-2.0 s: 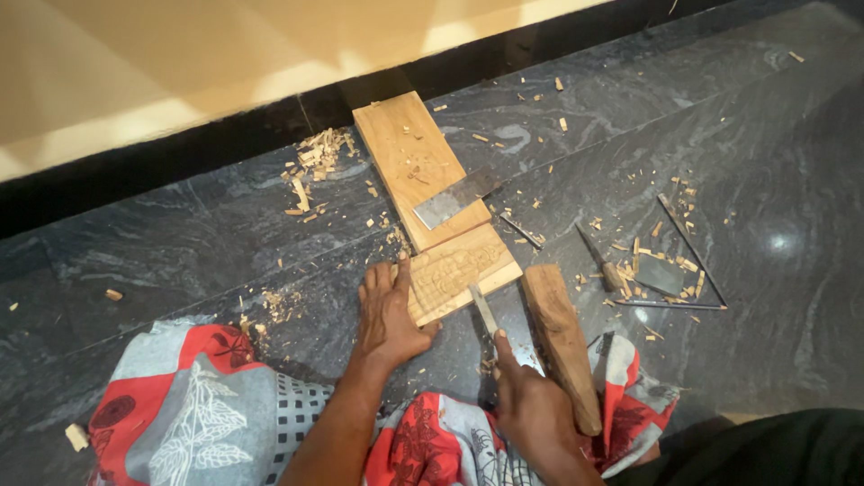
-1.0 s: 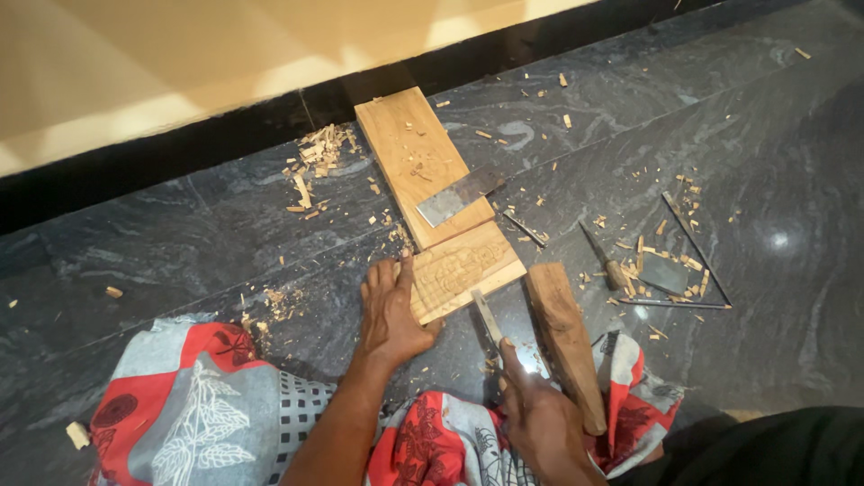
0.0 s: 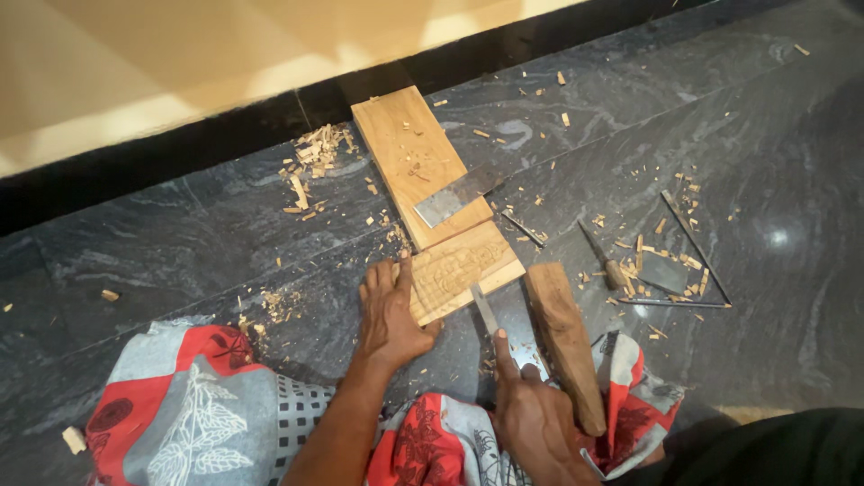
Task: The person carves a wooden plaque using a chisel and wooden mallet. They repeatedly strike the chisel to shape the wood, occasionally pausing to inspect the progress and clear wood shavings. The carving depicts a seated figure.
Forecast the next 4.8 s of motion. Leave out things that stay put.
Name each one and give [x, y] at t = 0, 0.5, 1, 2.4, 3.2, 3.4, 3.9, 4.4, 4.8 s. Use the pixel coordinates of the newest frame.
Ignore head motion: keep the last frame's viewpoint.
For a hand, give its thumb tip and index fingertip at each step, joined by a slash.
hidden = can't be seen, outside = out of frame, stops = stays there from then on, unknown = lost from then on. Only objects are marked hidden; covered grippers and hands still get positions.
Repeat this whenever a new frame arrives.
right hand: [491, 397]/[506, 329] [495, 383]/[504, 335] [509, 385]/[510, 333] [505, 391]/[504, 339] [501, 398]/[498, 342] [500, 403]/[499, 342] [507, 413]/[499, 344] [502, 390]/[498, 340] [493, 388]/[492, 345]

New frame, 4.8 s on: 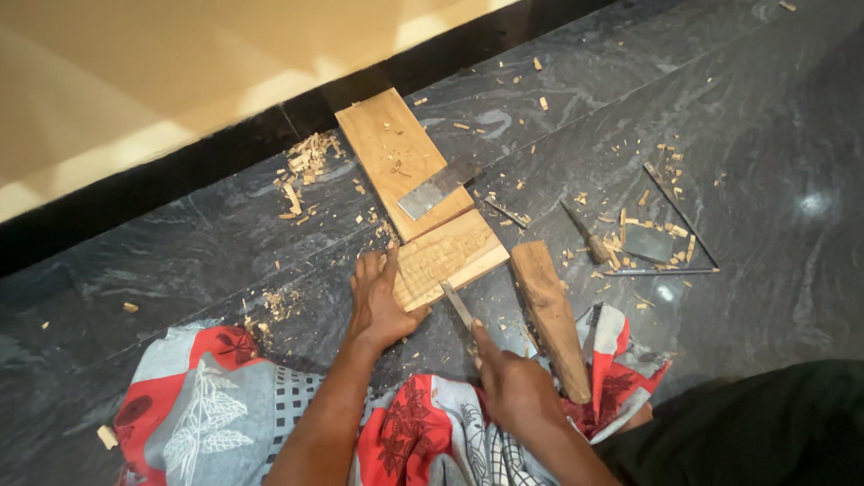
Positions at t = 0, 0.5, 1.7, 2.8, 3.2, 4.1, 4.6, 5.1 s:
carved wooden plaque: [445, 261] [446, 263] [444, 262] [440, 281] [439, 282] [441, 269] [453, 267] [467, 275]
flat chisel with wooden handle: [481, 336] [498, 337] [485, 338] [486, 361] [489, 350] [589, 328] [591, 326] [595, 317]
left hand: [427, 313]/[391, 247] [427, 313]/[391, 248] [427, 311]/[390, 247] [401, 324]/[382, 243] [398, 322]/[383, 245] [458, 324]/[461, 276] [429, 314]/[401, 251] [430, 321]/[431, 261]
right hand: [480, 368]/[479, 329] [502, 371]/[496, 328] [491, 375]/[485, 326] [492, 389]/[485, 348] [509, 375]/[488, 337] [588, 349]/[590, 320] [587, 344]/[588, 311] [593, 332]/[594, 303]

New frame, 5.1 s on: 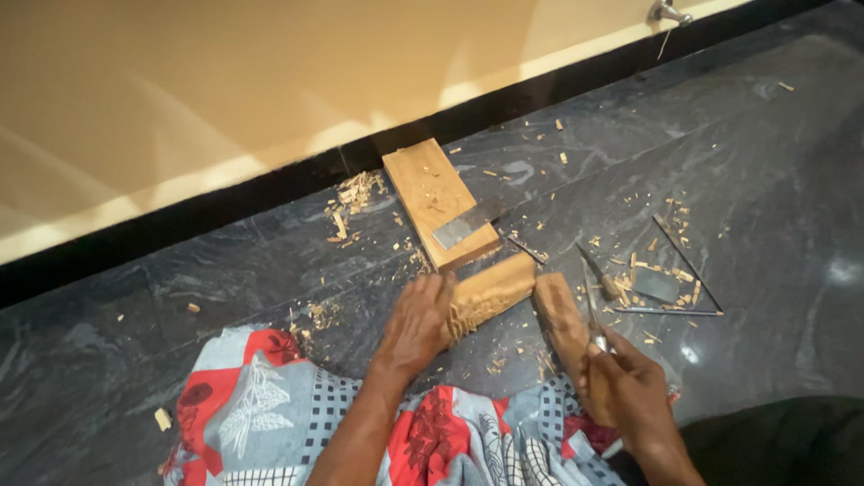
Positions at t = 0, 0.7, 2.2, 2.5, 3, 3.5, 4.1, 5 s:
carved wooden plaque: [481, 296] [468, 307] [459, 302] [462, 300] [460, 300] [463, 303] [463, 332] [461, 329]
flat chisel with wooden handle: [597, 340] [601, 329] [587, 341] [585, 340] [585, 340] [585, 339] [581, 340] [573, 345]
left hand: [445, 337]/[450, 281] [434, 327]/[448, 286] [417, 324]/[422, 274] [402, 310]/[421, 266] [403, 315]/[421, 268] [452, 362]/[414, 291] [462, 359]/[432, 341] [433, 304]/[425, 285]
right hand: [594, 353]/[596, 328] [596, 343]/[598, 319] [581, 353]/[578, 334] [581, 353]/[583, 330] [580, 351]/[580, 332] [581, 351]/[586, 329] [576, 350]/[573, 331] [566, 358]/[567, 336]

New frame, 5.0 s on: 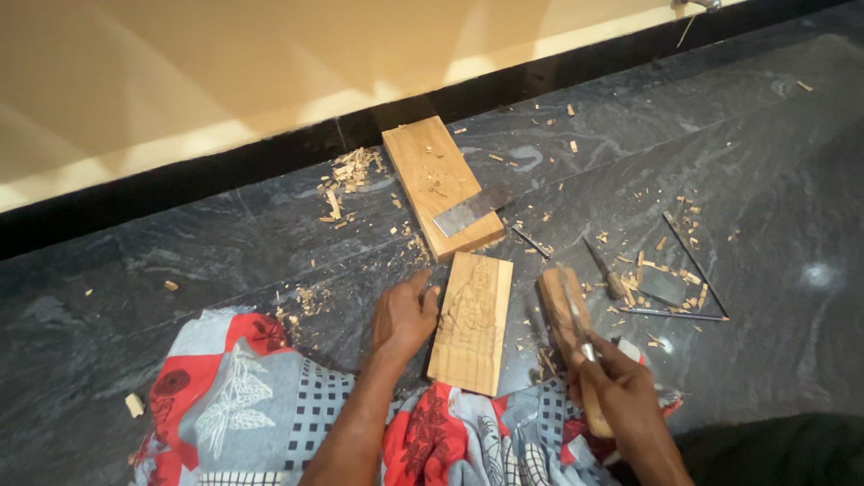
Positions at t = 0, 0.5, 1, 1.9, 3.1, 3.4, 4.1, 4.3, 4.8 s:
carved wooden plaque: [471, 323] [471, 323] [471, 323] [471, 323] [586, 306] [605, 330] [601, 341] stops
flat chisel with wooden handle: [585, 346] [536, 364] [538, 367] [538, 365] [624, 333] [668, 328] stops
left hand: [441, 294]/[433, 274] [481, 308]/[482, 316] [474, 298]/[479, 312] [475, 303]/[485, 308] [590, 376]/[531, 289] [578, 373]/[534, 309] [557, 358]/[567, 329] [559, 362]/[567, 328] [550, 349]/[566, 325]
right hand: [578, 359]/[578, 336] [541, 393]/[541, 352] [533, 391]/[535, 355] [536, 388]/[540, 354] [614, 317]/[596, 306] [656, 320]/[629, 318] [656, 329]/[630, 321] stops

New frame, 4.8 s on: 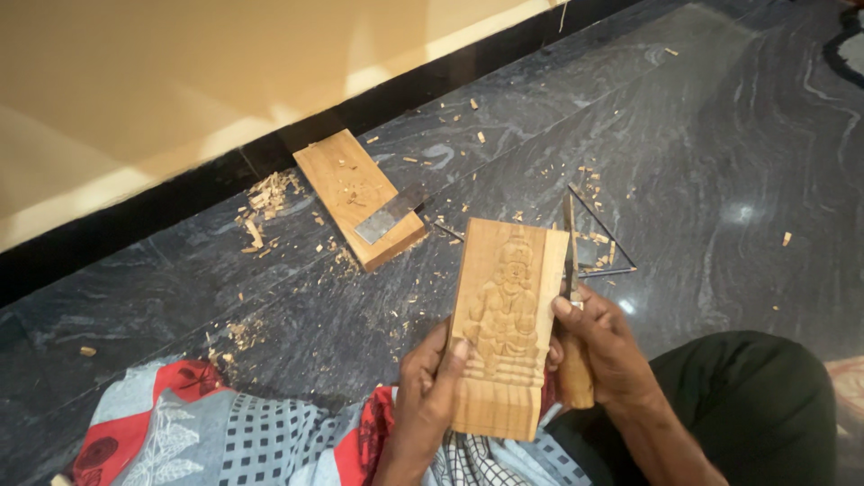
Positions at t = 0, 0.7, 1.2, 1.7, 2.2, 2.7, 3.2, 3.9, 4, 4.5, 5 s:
carved wooden plaque: [504, 327] [466, 304] [452, 301] [446, 298] [445, 302] [438, 301] stops
flat chisel with wooden handle: [572, 300] [564, 303] [558, 305] [558, 307] [554, 307] [551, 308] stops
left hand: [463, 341]/[478, 313] [419, 332]/[444, 321] [405, 324]/[427, 299] [400, 327]/[422, 297] [400, 319]/[430, 308] [392, 319]/[426, 311] [391, 321]/[420, 303] [389, 325]/[413, 294] [392, 325]/[416, 296] [392, 321]/[419, 302] [390, 320]/[423, 308]
right hand: [560, 301]/[538, 302] [551, 308]/[523, 292] [549, 310]/[524, 292] [548, 313]/[524, 295] [542, 313]/[517, 298] [540, 315]/[517, 299] stops

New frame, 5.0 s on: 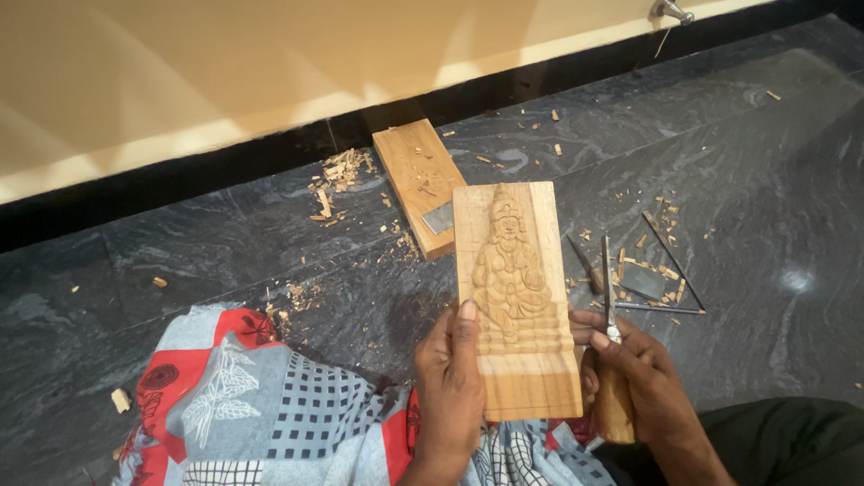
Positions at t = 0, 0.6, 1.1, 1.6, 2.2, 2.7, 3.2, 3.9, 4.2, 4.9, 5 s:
carved wooden plaque: [513, 301] [512, 301] [487, 298] [509, 305] [504, 299] [500, 300] [538, 265] [571, 240] [553, 244] [498, 241] [472, 270]
flat chisel with wooden handle: [612, 333] [610, 335] [609, 340] [603, 340] [604, 339] [603, 341] hidden hidden hidden [593, 338] [598, 338]
left hand: [467, 309]/[497, 305] [469, 312]/[493, 317] [457, 306]/[475, 306] [469, 313]/[489, 308] [459, 308]/[483, 322] [456, 309]/[480, 318] [482, 278]/[504, 274] [488, 287]/[493, 237] [475, 281]/[478, 239] [447, 255]/[460, 259] [437, 262]/[450, 267]
right hand: [600, 339]/[578, 318] [596, 337]/[576, 319] [595, 339]/[574, 322] [588, 344]/[569, 327] [589, 342]/[571, 325] [590, 348]/[571, 334] [581, 341]/[565, 323] [580, 340]/[563, 324] [577, 337]/[560, 322] [573, 339]/[557, 323] [582, 341]/[568, 326]

